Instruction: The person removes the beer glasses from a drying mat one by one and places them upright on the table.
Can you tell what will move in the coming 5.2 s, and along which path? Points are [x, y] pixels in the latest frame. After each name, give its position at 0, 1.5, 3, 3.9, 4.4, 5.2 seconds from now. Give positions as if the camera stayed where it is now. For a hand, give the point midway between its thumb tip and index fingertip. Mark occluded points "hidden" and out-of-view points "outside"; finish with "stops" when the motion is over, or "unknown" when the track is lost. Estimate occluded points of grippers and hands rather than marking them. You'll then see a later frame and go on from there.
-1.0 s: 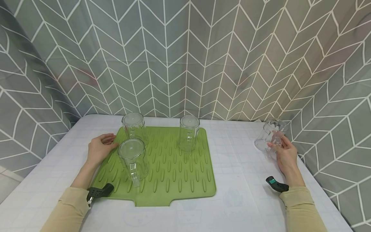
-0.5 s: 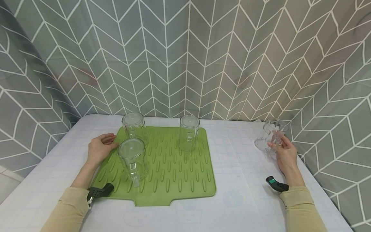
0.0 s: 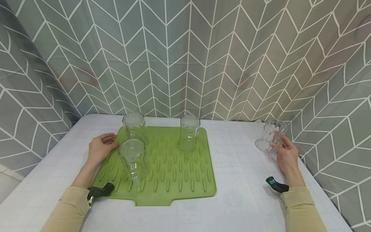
right hand: [275, 138] [293, 124] [264, 117] [235, 120] [227, 122] [207, 122]

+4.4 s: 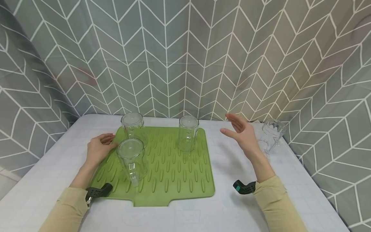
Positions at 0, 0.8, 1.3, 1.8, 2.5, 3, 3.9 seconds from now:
right hand: [225, 122] [205, 123] [195, 125] [189, 124] stops

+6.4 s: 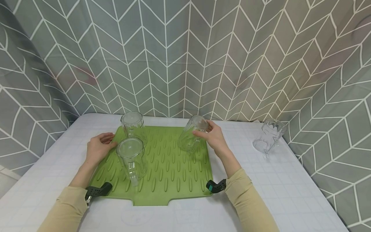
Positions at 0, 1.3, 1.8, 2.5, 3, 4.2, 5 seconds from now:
clear beer glass with handle: [193, 133] [199, 133] [201, 134] [204, 135] [205, 136] [205, 135] [206, 130]
right hand: [197, 126] [207, 127] [209, 129] [213, 132] [215, 132] [216, 132] [218, 127]

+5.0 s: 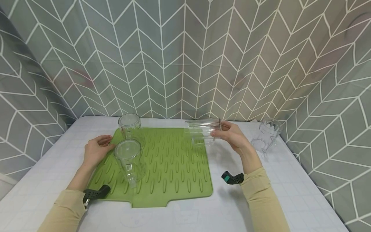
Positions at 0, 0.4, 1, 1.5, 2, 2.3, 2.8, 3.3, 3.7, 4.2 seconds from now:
clear beer glass with handle: [203, 130] [203, 128] [203, 124] [204, 121] [203, 121] [204, 121] [204, 121] [203, 120] [202, 120] [200, 120]
left hand: [108, 141] [108, 141] [108, 141] [108, 141] [108, 141] [108, 141] [106, 137] [104, 124] [112, 119] [126, 121]
right hand: [215, 127] [216, 125] [213, 122] [214, 120] [214, 120] [214, 120] [213, 119] [213, 119] stops

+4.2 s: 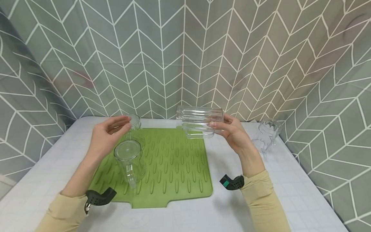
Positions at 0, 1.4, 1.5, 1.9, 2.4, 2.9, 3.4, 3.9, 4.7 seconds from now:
clear beer glass with handle: [200, 121] [184, 128] [184, 128] [182, 129] [182, 129] [182, 129] [181, 129] [180, 129] [177, 130]
left hand: [126, 121] [152, 135] [154, 136] [156, 137] [157, 138] [156, 137] [155, 136] [153, 134] [148, 130]
right hand: [210, 119] [198, 125] [197, 126] [196, 126] [195, 127] [195, 128] [194, 127] [193, 128] [188, 133]

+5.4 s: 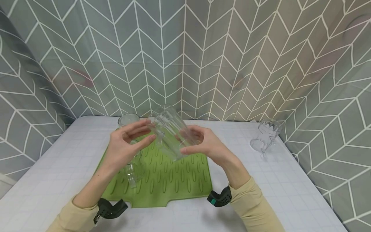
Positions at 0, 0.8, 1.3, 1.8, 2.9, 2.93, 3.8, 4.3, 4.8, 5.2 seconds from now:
clear beer glass with handle: [173, 132] [173, 136] [175, 137] [176, 139] [177, 142] stops
left hand: [149, 130] [156, 137] [158, 139] [160, 140] [161, 142] [161, 142] [160, 142] [150, 133] [128, 122] [112, 118]
right hand: [178, 141] [175, 146] stops

